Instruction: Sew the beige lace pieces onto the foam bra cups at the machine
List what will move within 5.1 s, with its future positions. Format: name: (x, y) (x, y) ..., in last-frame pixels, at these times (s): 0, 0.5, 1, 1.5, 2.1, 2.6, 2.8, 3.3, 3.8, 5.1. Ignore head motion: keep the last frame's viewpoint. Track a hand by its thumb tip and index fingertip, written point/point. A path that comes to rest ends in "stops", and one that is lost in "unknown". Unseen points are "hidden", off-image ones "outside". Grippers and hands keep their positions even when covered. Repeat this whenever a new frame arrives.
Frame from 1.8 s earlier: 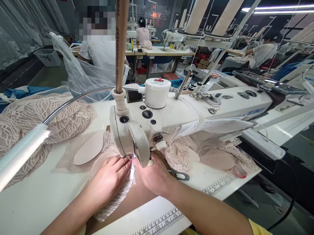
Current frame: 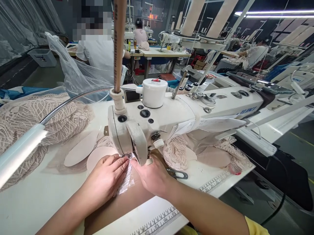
foam bra cup with beige lace: (103, 160) (103, 158) (104, 159) (104, 159) (104, 160) (103, 160) (104, 159) (102, 157) (102, 156) (99, 149)
left hand: (124, 170)/(132, 165) (128, 175)/(132, 162) (123, 176)/(123, 178) (121, 174)/(120, 180) (122, 182)/(130, 181) (121, 184)/(126, 186) (121, 184)/(127, 183) (125, 171)/(126, 172) (124, 171)/(130, 167) (122, 163)/(124, 165)
right hand: (142, 167)/(132, 161) (142, 168)/(135, 164) (141, 184)/(136, 184) (134, 185)/(132, 183) (132, 196)/(131, 187) (140, 184)/(134, 183) (141, 184)/(136, 185) (140, 185)/(136, 184) (142, 178)/(138, 179) (144, 167)/(132, 160)

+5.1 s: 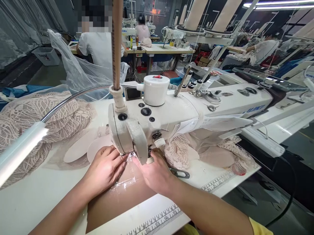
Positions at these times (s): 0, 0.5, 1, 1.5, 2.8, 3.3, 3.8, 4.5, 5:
foam bra cup with beige lace: (101, 147) (102, 160) (96, 163) (97, 161) (95, 159) (95, 156) (91, 153) (112, 201) (114, 207)
dark metal thread snips: (180, 173) (180, 173) (180, 173) (180, 173) (180, 173) (180, 173) (180, 173) (163, 160) (158, 171)
left hand: (124, 161)/(125, 163) (121, 174)/(120, 169) (129, 174)/(133, 162) (130, 173)/(134, 160) (128, 167)/(129, 165) (123, 165)/(122, 171) (125, 165)/(125, 154) outside/(140, 212) (115, 180)/(113, 178)
right hand: (146, 166)/(134, 158) (145, 165)/(136, 160) (140, 172)/(139, 175) (141, 173)/(138, 174) (140, 175)/(140, 176) (137, 171)/(136, 168) (146, 173)/(141, 164) (173, 167)/(162, 160) (164, 180)/(154, 171)

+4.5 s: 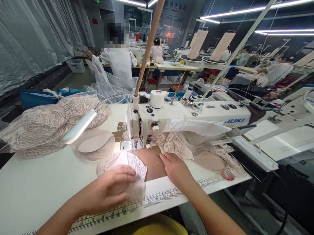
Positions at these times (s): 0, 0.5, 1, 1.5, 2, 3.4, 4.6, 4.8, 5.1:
foam bra cup with beige lace: (120, 170) (120, 178) (117, 188) (118, 190) (119, 194) (121, 191) (124, 190) stops
dark metal thread snips: (161, 157) (154, 160) (133, 161) (132, 162) (131, 165) (130, 162) (135, 163) stops
left hand: (128, 195)/(138, 182) (123, 158)/(121, 159) (125, 165)/(126, 172) (126, 166)/(114, 172) (129, 171)/(113, 172) (128, 167)/(116, 171) (118, 170)/(119, 168) (117, 167)/(120, 164) (118, 163)/(120, 151)
right hand: (168, 162)/(160, 155) (158, 164)/(152, 159) (131, 164)/(128, 161) (131, 164)/(128, 163) (128, 167)/(125, 168) (129, 167)/(126, 165) (132, 167)/(135, 169) (133, 166)/(132, 167) (133, 166)/(132, 170)

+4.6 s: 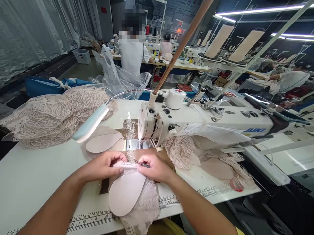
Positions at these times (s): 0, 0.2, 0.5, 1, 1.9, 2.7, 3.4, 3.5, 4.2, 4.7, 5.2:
foam bra cup with beige lace: (130, 193) (130, 192) (132, 191) (133, 192) (132, 192) (137, 192) (134, 196) (134, 196) (132, 196) (131, 194) (160, 197)
foam bra cup with beige lace: (104, 144) (104, 144) (104, 144) (104, 144) (104, 144) (104, 144) (104, 144) (104, 144) (104, 144) (112, 145) (103, 173)
dark metal thread snips: (143, 164) (144, 163) (144, 165) (146, 160) (142, 164) (144, 166) (142, 161) (145, 160) (140, 167) (139, 171) (150, 168)
left hand: (125, 171)/(125, 168) (124, 168)/(126, 164) (126, 163)/(127, 151) (138, 168)/(134, 173) (138, 169)/(122, 171) (122, 178)/(126, 176) (136, 169)/(134, 175) (136, 170)/(132, 177) (136, 169)/(128, 180) (118, 144)/(116, 134) (117, 148)/(112, 155)
right hand: (139, 168)/(142, 171) (139, 168)/(138, 168) (140, 168)/(139, 171) (141, 163)/(138, 158) (138, 169)/(135, 165) (138, 171)/(138, 174) (136, 162)/(139, 167) (138, 161)/(139, 162) (135, 171)/(133, 170) (136, 171)/(131, 167) (150, 172)/(146, 173)

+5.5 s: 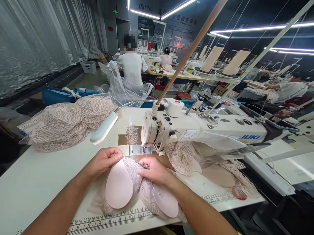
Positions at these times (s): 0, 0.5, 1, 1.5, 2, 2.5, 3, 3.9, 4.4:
foam bra cup with beige lace: (121, 185) (121, 197) (124, 196) (125, 198) (116, 195) (119, 194) (119, 189) (122, 194) (126, 193)
left hand: (124, 154)/(120, 161) (137, 171)/(133, 174) (137, 170)/(134, 176) (139, 171)/(133, 178) (122, 169)/(116, 174) (135, 172)/(133, 175) (133, 166)/(129, 172) (136, 171)/(131, 177) (135, 170)/(130, 174)
right hand: (137, 171)/(137, 171) (137, 170)/(134, 169) (142, 171)/(138, 166) (136, 171)/(136, 162) (137, 168)/(136, 171) (135, 166)/(138, 171) (143, 165)/(141, 163) (135, 171)/(136, 170) (135, 169)/(137, 170)

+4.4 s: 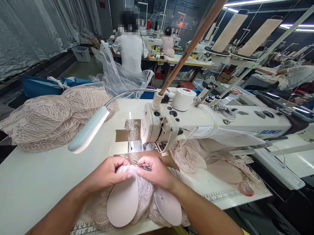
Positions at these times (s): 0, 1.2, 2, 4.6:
foam bra cup with beige lace: (166, 206) (168, 207) (60, 188) hidden
foam bra cup with beige lace: (125, 200) (122, 211) (56, 183) (72, 225)
dark metal thread snips: (142, 166) (168, 177) (104, 167) hidden
left hand: (134, 172)/(128, 174) (123, 194)/(123, 191) (40, 187)/(43, 193) (50, 187)/(68, 170)
right hand: (134, 170)/(137, 171) (167, 178)/(168, 181) (97, 173)/(92, 179) (159, 193)/(149, 190)

